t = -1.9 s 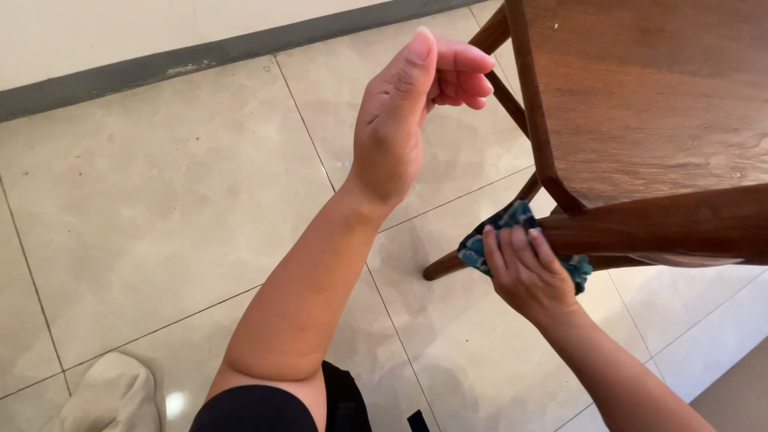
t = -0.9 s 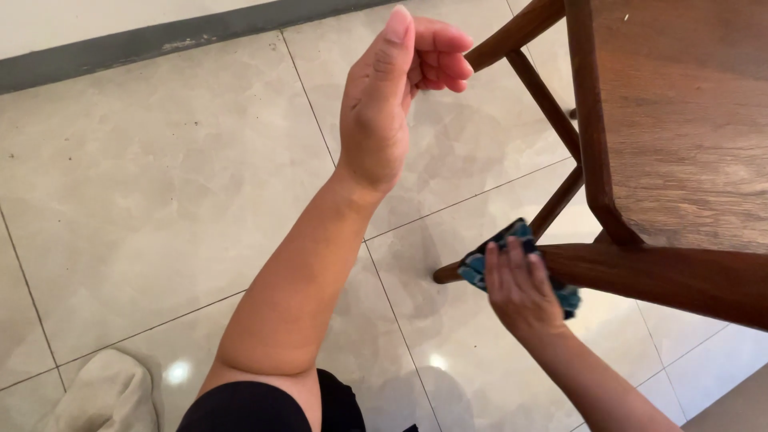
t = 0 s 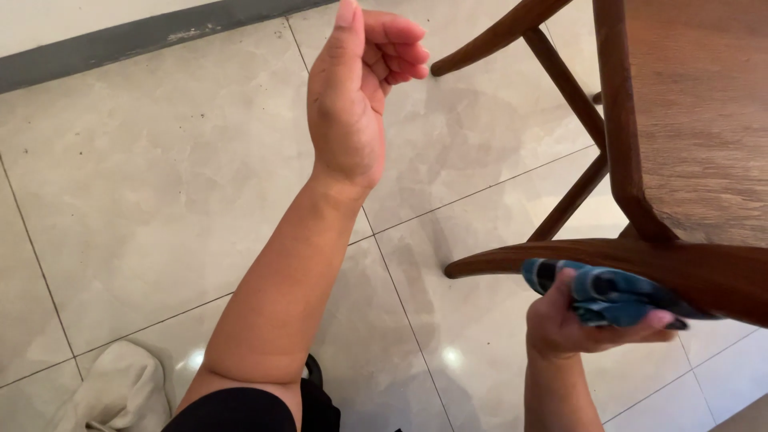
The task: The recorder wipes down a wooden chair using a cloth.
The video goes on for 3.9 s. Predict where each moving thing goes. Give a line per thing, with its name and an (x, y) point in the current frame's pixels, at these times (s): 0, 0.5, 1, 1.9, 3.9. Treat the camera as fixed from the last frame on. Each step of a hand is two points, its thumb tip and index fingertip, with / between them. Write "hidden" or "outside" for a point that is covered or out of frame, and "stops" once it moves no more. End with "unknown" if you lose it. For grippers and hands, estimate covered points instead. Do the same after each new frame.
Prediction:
blue plaid cloth: (602, 292) (580, 288) (491, 266) (749, 305) (746, 334)
left hand: (345, 13)/(414, 45) (334, 16)/(393, 50) (321, 15)/(373, 52) (472, 38)/(496, 93) unknown
right hand: (558, 266)/(647, 309) (533, 270)/(591, 292) (472, 277)/(491, 250) (667, 277)/outside outside/(762, 329)

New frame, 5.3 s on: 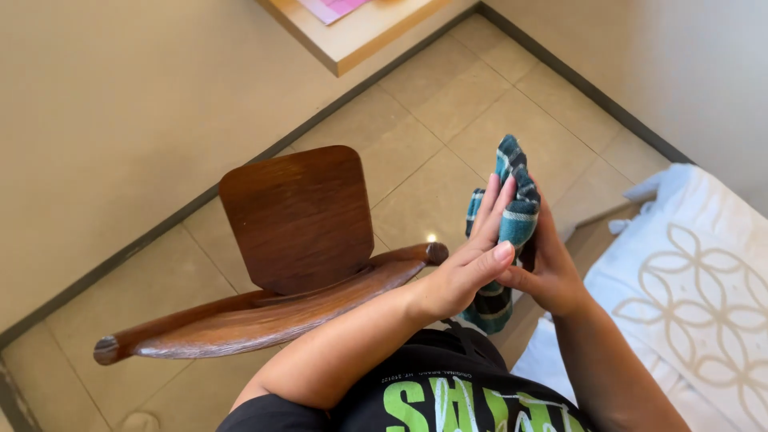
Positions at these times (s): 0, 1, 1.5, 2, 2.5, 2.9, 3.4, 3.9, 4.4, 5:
blue plaid cloth: (510, 222) (323, 203) (260, 188) (291, 174) (262, 186) (166, 175) (176, 193) (181, 213) (104, 234) (211, 203)
left hand: (504, 246)/(509, 188) (282, 215)/(246, 245) (306, 196)/(289, 215) (306, 163)/(289, 203) (306, 156)/(289, 204) (304, 155)/(283, 206) (297, 170)/(277, 213) (294, 178)/(279, 208) (291, 186)/(275, 214) (309, 159)/(293, 184)
right hand: (497, 278)/(517, 192) (319, 202)/(289, 215) (298, 190)/(250, 187) (301, 173)/(277, 183) (287, 176)/(265, 192) (203, 180)/(158, 181) (175, 190)/(151, 190) (156, 208)/(147, 207) (95, 227)/(66, 229) (196, 198)/(173, 198)

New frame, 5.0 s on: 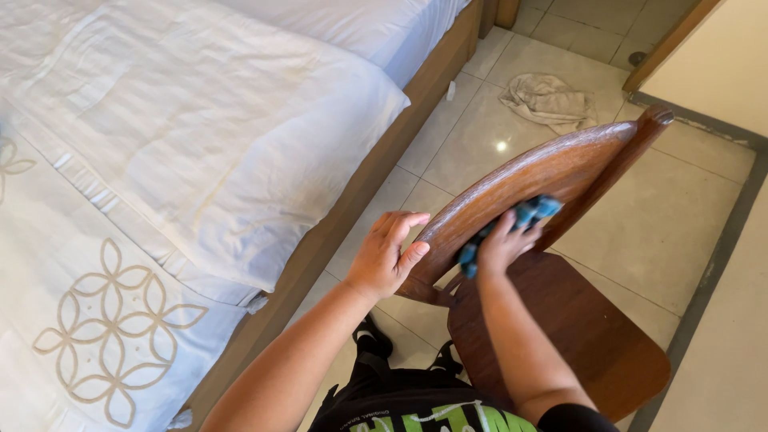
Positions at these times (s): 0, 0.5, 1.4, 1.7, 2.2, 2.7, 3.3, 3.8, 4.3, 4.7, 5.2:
blue plaid cloth: (506, 226) (424, 307) (409, 331) (421, 344) (409, 332) (411, 332) (482, 281) (535, 179) (544, 180) (496, 243) (493, 246)
wooden chair: (510, 294) (510, 294) (495, 354) (498, 352) (474, 340) (478, 331) (467, 300) (479, 277) stops
left hand: (429, 242)/(424, 213) (438, 285)/(438, 255) (426, 318)/(413, 322) (429, 319)/(404, 324) (428, 314)/(400, 318) (427, 308)/(399, 315) (489, 208)/(491, 183) (482, 191)/(491, 149) (483, 190)/(494, 150) (486, 189)/(497, 149) (488, 189)/(500, 147)
right hand: (514, 208)/(535, 208) (411, 328)/(426, 296) (420, 331)/(423, 324) (422, 346)/(430, 336) (420, 334)/(421, 323) (416, 335)/(419, 327) (510, 268)/(500, 263) (535, 181)/(550, 170) (561, 178)/(565, 175) (529, 229)/(519, 223) (527, 232)/(516, 225)

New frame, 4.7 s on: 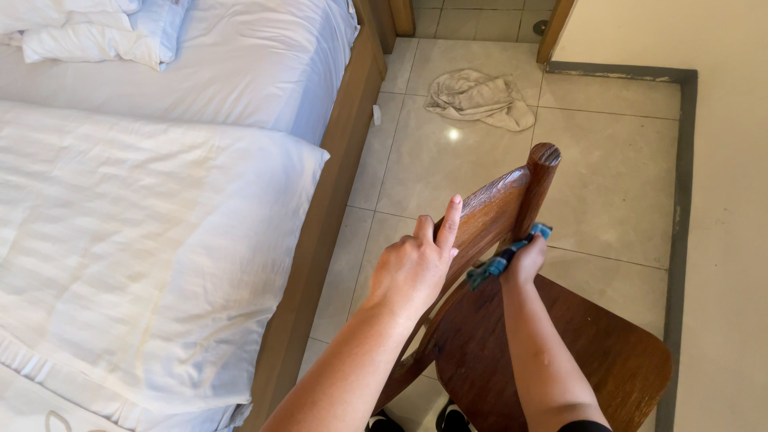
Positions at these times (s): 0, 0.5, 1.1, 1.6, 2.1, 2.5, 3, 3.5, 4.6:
blue plaid cloth: (505, 257) (503, 263) (443, 296) (464, 273) (488, 319) (415, 264) (401, 241) (401, 237) (456, 166)
wooden chair: (486, 318) (489, 322) (497, 314) (501, 315) (504, 287) (475, 265) (478, 243) (465, 263) (456, 268)
left hand: (453, 254)/(451, 199) (454, 255)/(453, 198) (456, 249)/(456, 190) (457, 245)/(457, 185) (409, 192)/(421, 177) (343, 345)/(374, 318) (336, 314)/(340, 280) (324, 316)/(329, 283) (309, 329)/(325, 286)
right hand: (541, 232)/(528, 224) (540, 237)/(524, 229) (465, 284)/(467, 283) (456, 271)/(487, 266) (492, 324)/(501, 295) (406, 275)/(430, 247) (392, 267)/(393, 245) (396, 251)/(399, 233) (427, 196)/(443, 177)

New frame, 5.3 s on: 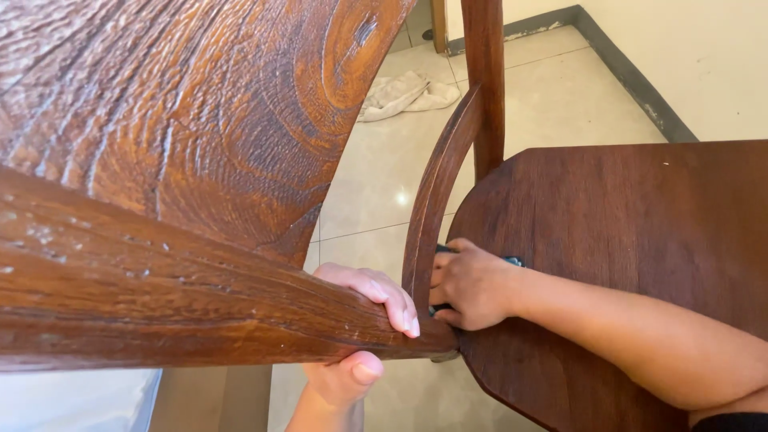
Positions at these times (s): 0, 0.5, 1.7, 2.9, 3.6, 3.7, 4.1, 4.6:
blue plaid cloth: (462, 254) (525, 183) (499, 236) (510, 327) (528, 205) (529, 193) (522, 245) (528, 350)
wooden chair: (528, 246) (526, 268) (523, 290) (488, 279) (501, 300) (500, 296) (509, 292) (501, 252)
left hand: (373, 369)/(374, 292) (372, 376)/(370, 298) (365, 362)/(365, 287) (375, 360)/(383, 288) (408, 333)/(380, 311) (412, 331)/(383, 313) (406, 340)/(378, 297) (409, 346)/(385, 300)
right hand: (444, 292)/(448, 269) (534, 180)/(521, 167) (452, 268)/(434, 242) (494, 345)/(470, 299) (500, 232)/(497, 198) (495, 220)/(499, 186) (503, 272)/(496, 228) (503, 367)/(487, 310)

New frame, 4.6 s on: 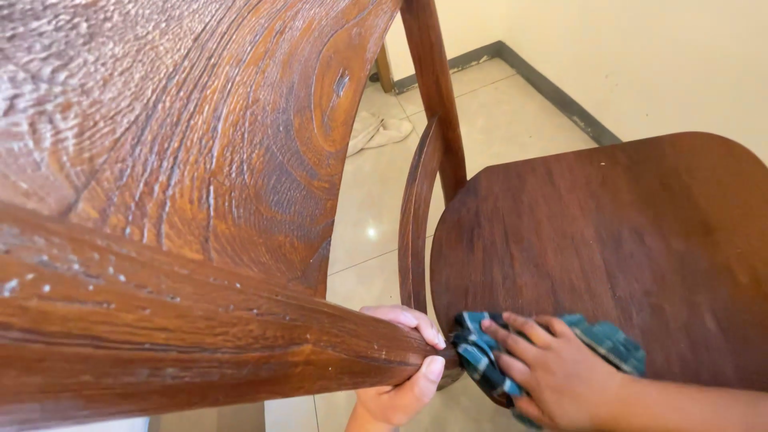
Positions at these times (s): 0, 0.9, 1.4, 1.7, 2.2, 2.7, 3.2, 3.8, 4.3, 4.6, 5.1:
blue plaid cloth: (534, 354) (519, 253) (547, 363) (548, 259) (562, 253) (752, 389) (668, 182) (698, 150) outside (729, 157) (750, 351)
wooden chair: (504, 264) (488, 346) (505, 326) (526, 355) (627, 328) outside (767, 294) outside outside outside (638, 294)
left hand: (437, 362)/(409, 321) (438, 362)/(421, 347) (443, 373)/(432, 368) (463, 376)/(447, 357) (557, 349)/(526, 317) (670, 311)/(647, 279) (635, 304)/(577, 295) (646, 306)/(594, 300) (652, 313)/(595, 303) (646, 313)/(588, 304) (477, 294)/(438, 297)
right hand: (515, 375)/(491, 323) (493, 278)/(487, 241) (525, 383)/(502, 332) (508, 295)/(509, 243) (571, 273)/(553, 239) outside/(767, 396) (678, 206)/(654, 188) (683, 174)/(667, 153) outside (711, 175)/(698, 151) (761, 375)/(731, 351)

